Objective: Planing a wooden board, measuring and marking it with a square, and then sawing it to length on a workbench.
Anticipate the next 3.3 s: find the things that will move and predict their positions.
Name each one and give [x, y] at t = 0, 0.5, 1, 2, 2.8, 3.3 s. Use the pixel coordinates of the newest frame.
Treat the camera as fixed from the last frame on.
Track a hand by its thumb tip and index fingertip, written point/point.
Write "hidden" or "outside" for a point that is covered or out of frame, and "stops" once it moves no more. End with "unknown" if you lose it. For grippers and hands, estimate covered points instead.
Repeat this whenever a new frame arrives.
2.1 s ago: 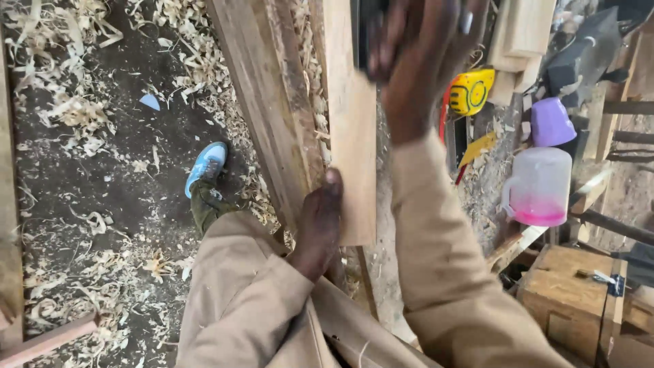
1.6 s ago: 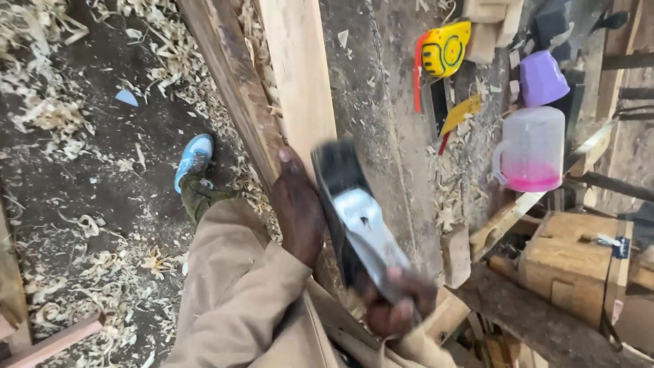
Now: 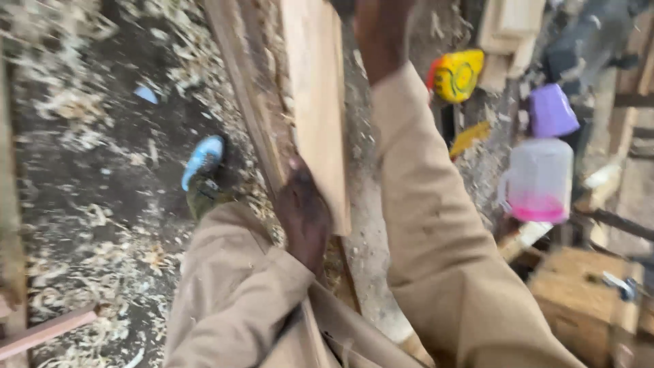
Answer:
long pale wooden board: [317, 102] outside outside hidden outside outside
metal hand plane: [343, 8] [400, 142] [435, 107] hidden hidden outside
left hand: [292, 159]/[324, 171] [311, 155]/[339, 193] outside/[316, 11] outside outside outside
right hand: outside [443, 211]/[419, 187] [486, 165]/[456, 131] unknown

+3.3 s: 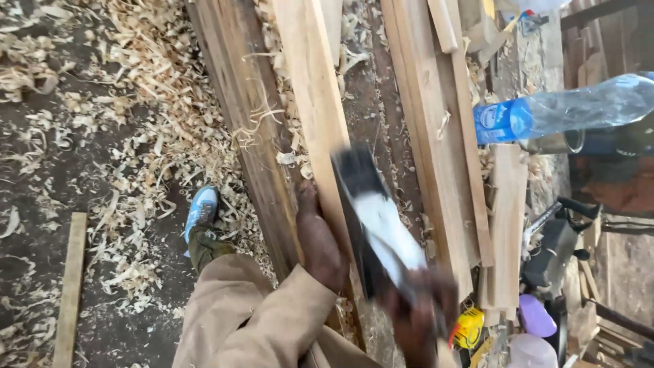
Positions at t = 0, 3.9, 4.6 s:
long pale wooden board: [315, 92] hidden outside
metal hand plane: [378, 225] outside [378, 12]
right hand: [390, 212]/[409, 198] outside [429, 2]/outside

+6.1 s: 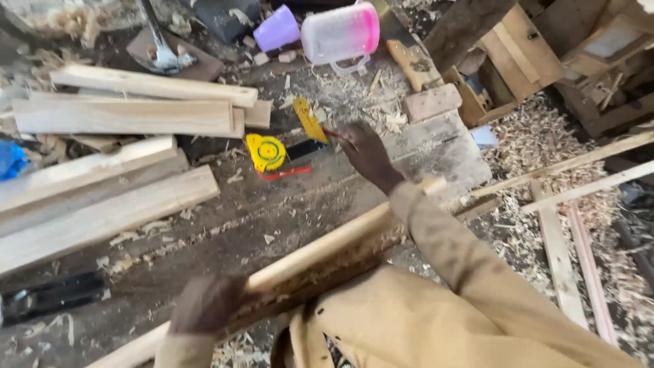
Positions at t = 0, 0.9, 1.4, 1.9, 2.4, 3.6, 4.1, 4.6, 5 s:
long pale wooden board: [261, 281] [256, 248] [282, 234] [288, 236] [285, 238] [211, 270] [197, 278] [243, 253] [267, 246]
red pencil: [332, 134] [416, 164] [430, 153] [436, 145] [438, 148] hidden hidden hidden [333, 223]
yellow tape measure: [266, 152] [266, 152] [266, 152] [266, 152] [266, 152] [266, 152] [266, 152] [264, 158] [317, 273]
left hand: [261, 296]/[242, 296] [316, 233]/[294, 203] [298, 233]/[273, 215] [298, 230]/[280, 208] [298, 227]/[279, 206] [146, 277]/[152, 285] [131, 297]/[137, 294] [206, 267]/[199, 261] [315, 259]/[310, 251]
right hand: [340, 137]/[338, 129] [410, 162]/[406, 161] [426, 152]/[420, 151] [432, 142]/[425, 143] [436, 148]/[429, 146] [305, 230]/[297, 225] [233, 281]/[222, 282] [250, 175]/[278, 147] [343, 250]/[324, 238]

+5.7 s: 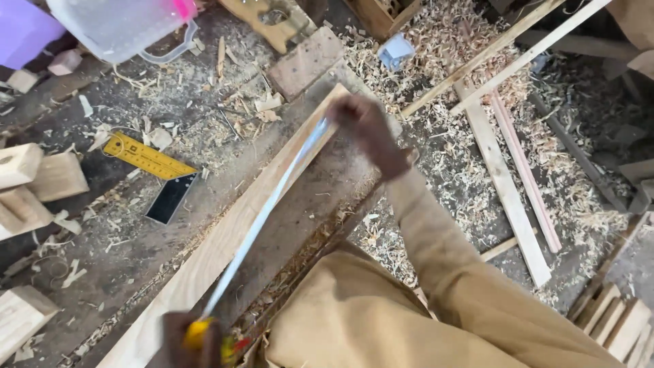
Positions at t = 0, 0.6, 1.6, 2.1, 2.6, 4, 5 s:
red pencil: [281, 197] [340, 105] [204, 254] [195, 262] [201, 260] [209, 255] hidden
yellow tape measure: [207, 339] outside outside outside outside outside outside
yellow and black try square: [161, 171] [161, 171] [161, 171] [161, 171] [161, 171] [213, 262] [212, 255]
left hand: [211, 316]/[199, 321] [130, 346]/outside [131, 355]/outside [125, 358]/outside [128, 349]/outside [222, 313]/[199, 277] [228, 307]/[201, 283]
right hand: [324, 119]/[327, 124] [334, 105]/[326, 100] [198, 262]/[191, 261] [183, 274]/[192, 268] [186, 275]/[197, 267] [217, 269]/[206, 261] [250, 294]/[259, 280]

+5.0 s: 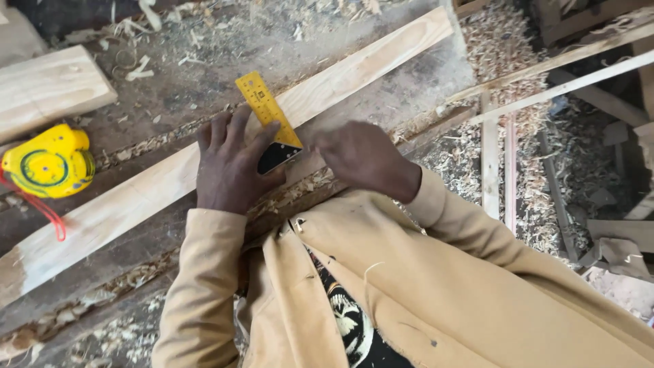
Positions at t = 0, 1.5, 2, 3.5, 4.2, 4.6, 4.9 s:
long pale wooden board: [184, 174] [406, 28] [436, 17] [436, 18] [433, 13] [434, 15] [440, 15]
hand saw with wooden handle: hidden outside [533, 38] [542, 38] [534, 34] [522, 48] [514, 73]
left hand: [286, 166]/[275, 128] [460, 20]/outside [492, 16]/outside [485, 17]/outside [495, 14]/outside [498, 13]/outside [492, 17]/outside
right hand: [320, 156]/[326, 151] [633, 43]/[630, 23] [572, 99]/[566, 84] [579, 96]/[572, 80] [574, 94]/[567, 80] [571, 106]/[560, 94] [567, 135]/[556, 122]

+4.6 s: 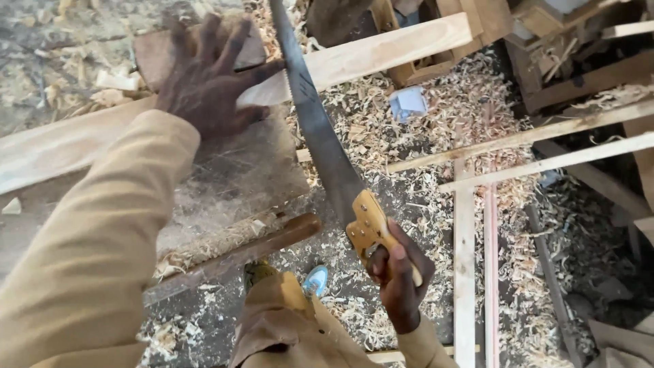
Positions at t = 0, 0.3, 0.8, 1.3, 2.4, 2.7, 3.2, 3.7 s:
long pale wooden board: [133, 121] [146, 120] [144, 113] [112, 130] [111, 123] [110, 129] [113, 126] [116, 130]
hand saw with wooden handle: [329, 158] [341, 185] [339, 168] [309, 87] outside [336, 169] [340, 160] [327, 113]
left hand: [277, 113]/[285, 58] [275, 117]/[286, 63] [279, 113]/[292, 61] [251, 122]/[200, 30] [247, 117]/[198, 26] [245, 117]/[193, 29] [247, 120]/[197, 36] [255, 117]/[199, 30]
right hand: [397, 251]/[385, 230] [406, 286]/[400, 261] [407, 285]/[398, 261] [359, 166]/[347, 139] [327, 67]/[317, 39] [392, 277]/[388, 241] [385, 257]/[374, 228] [364, 196]/[349, 177]

